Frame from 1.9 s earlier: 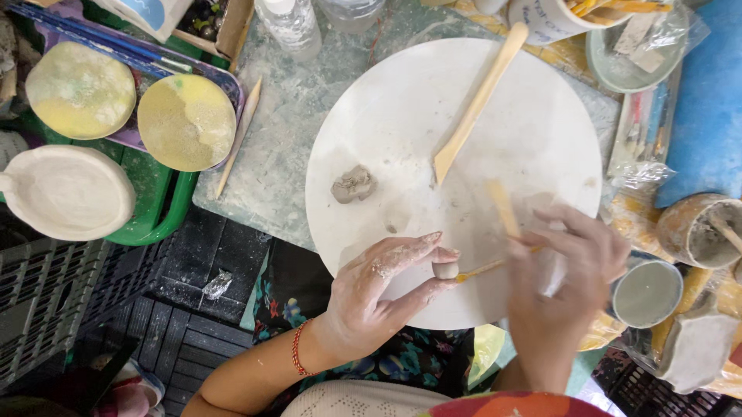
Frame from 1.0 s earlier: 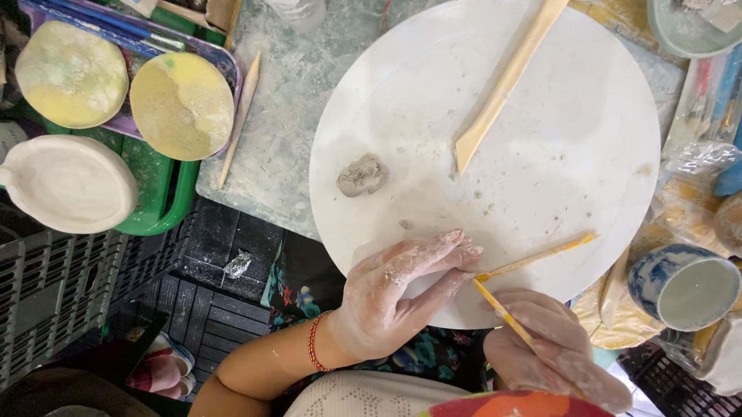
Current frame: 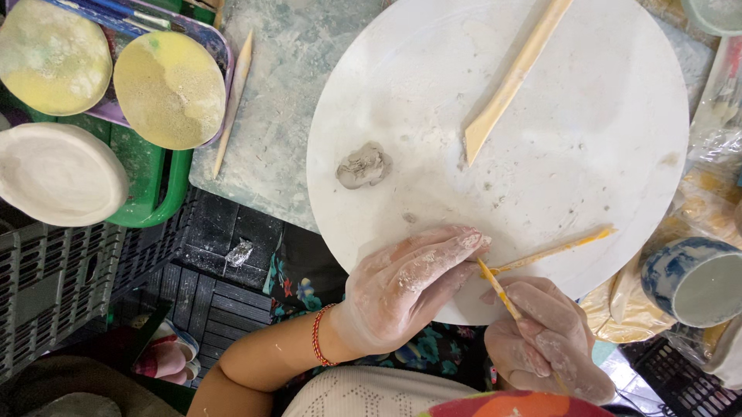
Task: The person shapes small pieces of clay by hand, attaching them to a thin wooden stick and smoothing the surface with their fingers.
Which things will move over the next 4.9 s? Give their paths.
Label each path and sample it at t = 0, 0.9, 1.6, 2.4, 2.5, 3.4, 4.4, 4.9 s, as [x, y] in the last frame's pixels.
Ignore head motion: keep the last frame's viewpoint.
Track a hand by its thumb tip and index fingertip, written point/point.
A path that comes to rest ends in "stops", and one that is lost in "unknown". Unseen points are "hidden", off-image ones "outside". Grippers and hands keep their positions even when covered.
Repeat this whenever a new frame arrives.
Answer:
thin yellow-handled brush: [512, 309] [532, 318] [556, 337] [533, 320] [533, 319] [575, 332] [610, 288] outside
small shaped clay piece: hidden hidden hidden hidden hidden hidden [473, 297] [442, 345]
left hand: [469, 267]/[469, 237] [466, 273]/[475, 244] [470, 268]/[466, 231] [475, 273]/[462, 238] [476, 274]/[463, 239] [484, 283]/[474, 245] [459, 299]/[439, 249] [429, 349]/[400, 285]
right hand: [528, 304]/[526, 293] [535, 302]/[536, 317] [584, 337]/[559, 304] [548, 350]/[563, 340] [543, 339]/[560, 335] [557, 314]/[554, 298] [519, 262]/[546, 252] [596, 237]/[600, 215]

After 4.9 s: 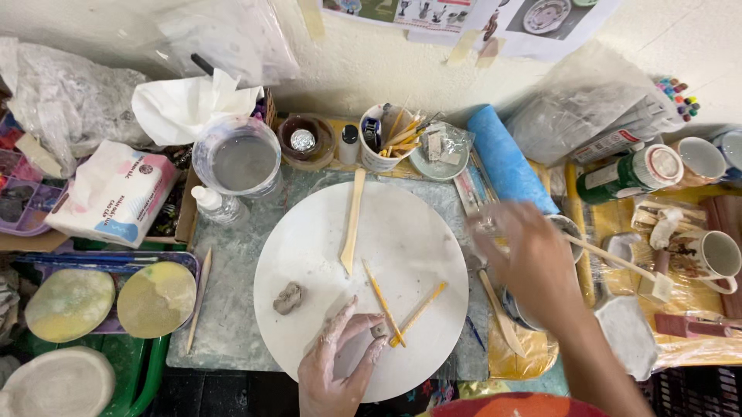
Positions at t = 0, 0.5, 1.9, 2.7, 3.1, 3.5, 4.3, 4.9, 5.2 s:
small shaped clay piece: [379, 330] [376, 340] [404, 207] stops
small clear plastic bag of metal pins: [443, 144] [458, 166] [570, 261] [581, 250] [566, 287] [535, 271] [520, 263] [539, 265] [546, 155]
left hand: [382, 345]/[351, 297] [381, 359]/[355, 313] [528, 273]/[509, 256] [529, 279]/[527, 257] [520, 307]/[575, 250] [487, 283]/[534, 242] [489, 287]/[523, 241] [541, 290]/[526, 260] [557, 177]/[576, 159]
right hand: [474, 237]/[475, 222] [443, 161]/[446, 150] [516, 266]/[555, 234] [535, 252]/[551, 240] [546, 280]/[540, 256] [529, 278]/[535, 258] [526, 265]/[545, 251] [579, 280]/[571, 273] [692, 100]/[697, 95]

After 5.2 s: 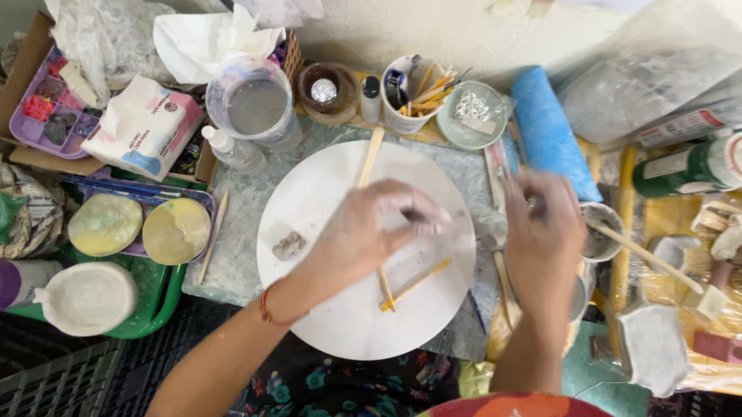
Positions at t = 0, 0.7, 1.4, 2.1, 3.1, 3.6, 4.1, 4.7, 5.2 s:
small shaped clay piece: [360, 271] [360, 271] [360, 271] [360, 271] [360, 271] [369, 323] [375, 335] [379, 336] [383, 337]
small clear plastic bag of metal pins: [431, 222] [501, 116] [485, 127] [471, 136] stops
left hand: [433, 233]/[442, 222] [499, 117]/[497, 109] [517, 110]/[530, 84] [455, 323]/[451, 303] [351, 304]/[333, 263] [361, 325]/[357, 303] [373, 335]/[365, 308] [377, 337]/[369, 311] [378, 340]/[370, 308]
right hand: [511, 188]/[515, 185] [502, 135]/[509, 135] [530, 195]/[530, 191] [478, 322]/[480, 324] [425, 319]/[431, 314] [398, 336]/[406, 322] [394, 329]/[401, 325] [405, 336]/[417, 323] [405, 332]/[413, 316]

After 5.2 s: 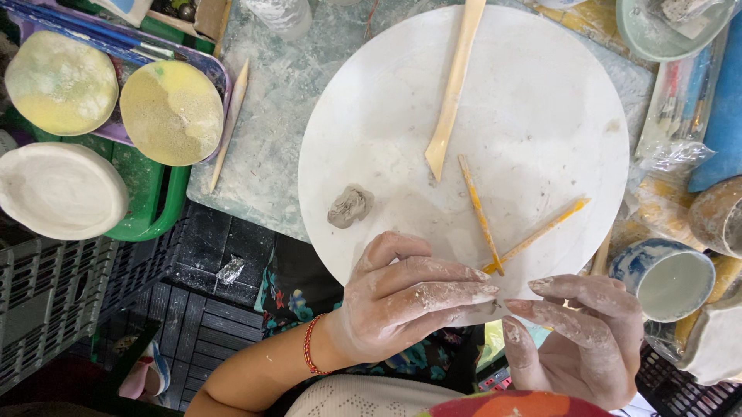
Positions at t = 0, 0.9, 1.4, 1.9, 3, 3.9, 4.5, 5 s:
thin yellow-handled brush: [481, 214] [481, 214] [481, 214] [481, 214] [504, 230] [551, 241] [546, 244] [477, 265]
small shaped clay piece: [480, 313] [477, 312] [475, 311] [479, 309] [410, 275] [392, 269] [394, 261] [394, 257]
left hand: [472, 315]/[483, 285] [469, 312]/[479, 282] [469, 311]/[475, 283] [474, 315]/[485, 280] [401, 290]/[415, 265] [379, 282]/[387, 258] [386, 270]/[396, 250] [380, 271]/[392, 246]
right hand: [507, 308]/[531, 297] [501, 301]/[520, 299] [493, 302]/[514, 301] [502, 316]/[527, 302] [509, 253]/[529, 251] [594, 261]/[599, 256] [578, 259]/[591, 253] [502, 275]/[507, 266]

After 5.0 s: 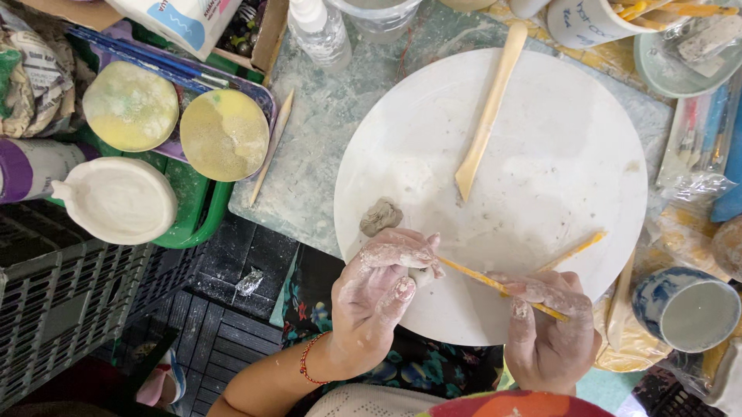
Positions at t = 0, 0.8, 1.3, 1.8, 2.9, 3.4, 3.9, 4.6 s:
thin yellow-handled brush: [499, 285] [496, 280] [531, 296] [571, 309] [530, 288] [504, 272] [581, 286] [625, 314]
small shaped clay piece: [422, 275] [433, 278] [417, 279] [420, 284] [401, 292] [424, 288] [487, 289] [494, 280]
left hand: [410, 286]/[421, 264] [425, 285]/[433, 261] [403, 284]/[415, 262] [411, 294]/[420, 272] [387, 299]/[399, 274] [423, 302]/[417, 268] [481, 306]/[488, 273] [411, 257]/[415, 246]
right hand: [521, 297]/[526, 288] [511, 286]/[522, 275] [560, 299]/[568, 292] [629, 309]/[626, 299] [528, 284]/[535, 275] [516, 287]/[522, 279] [588, 298]/[605, 296] [617, 330]/[643, 334]

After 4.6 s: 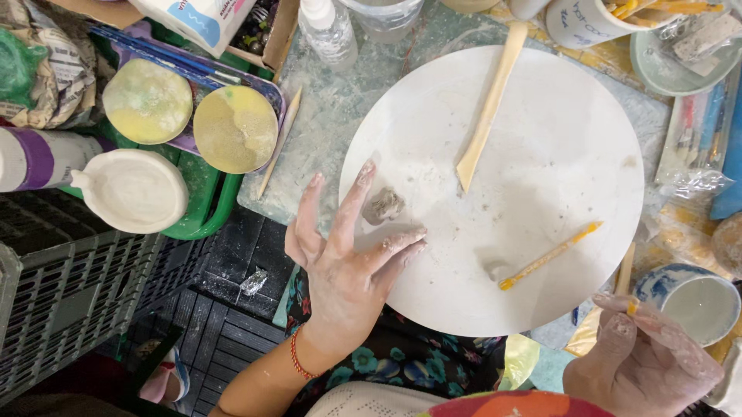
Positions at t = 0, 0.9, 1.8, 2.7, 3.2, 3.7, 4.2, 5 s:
thin yellow-handled brush: [632, 308] [706, 341] [623, 384] [617, 400] [613, 381] [560, 386] [578, 394] [557, 386]
tiny clay scrap: [422, 236] [583, 384] [589, 359] [587, 365] [599, 357] [588, 371] [592, 376] hidden
left hand: [415, 247]/[418, 235] [565, 388]/[584, 376] [572, 354]/[592, 351] [577, 360]/[585, 353] [574, 358]/[593, 346] [573, 379]/[579, 362] [573, 376]/[578, 368] [560, 344]/[565, 349]
right hand: [625, 326]/[652, 330] [701, 337]/[713, 338] [646, 398]/[707, 400] [614, 411]/[678, 415] [640, 393]/[672, 382] [599, 404]/[592, 382] outside/[612, 415] outside/[589, 397]

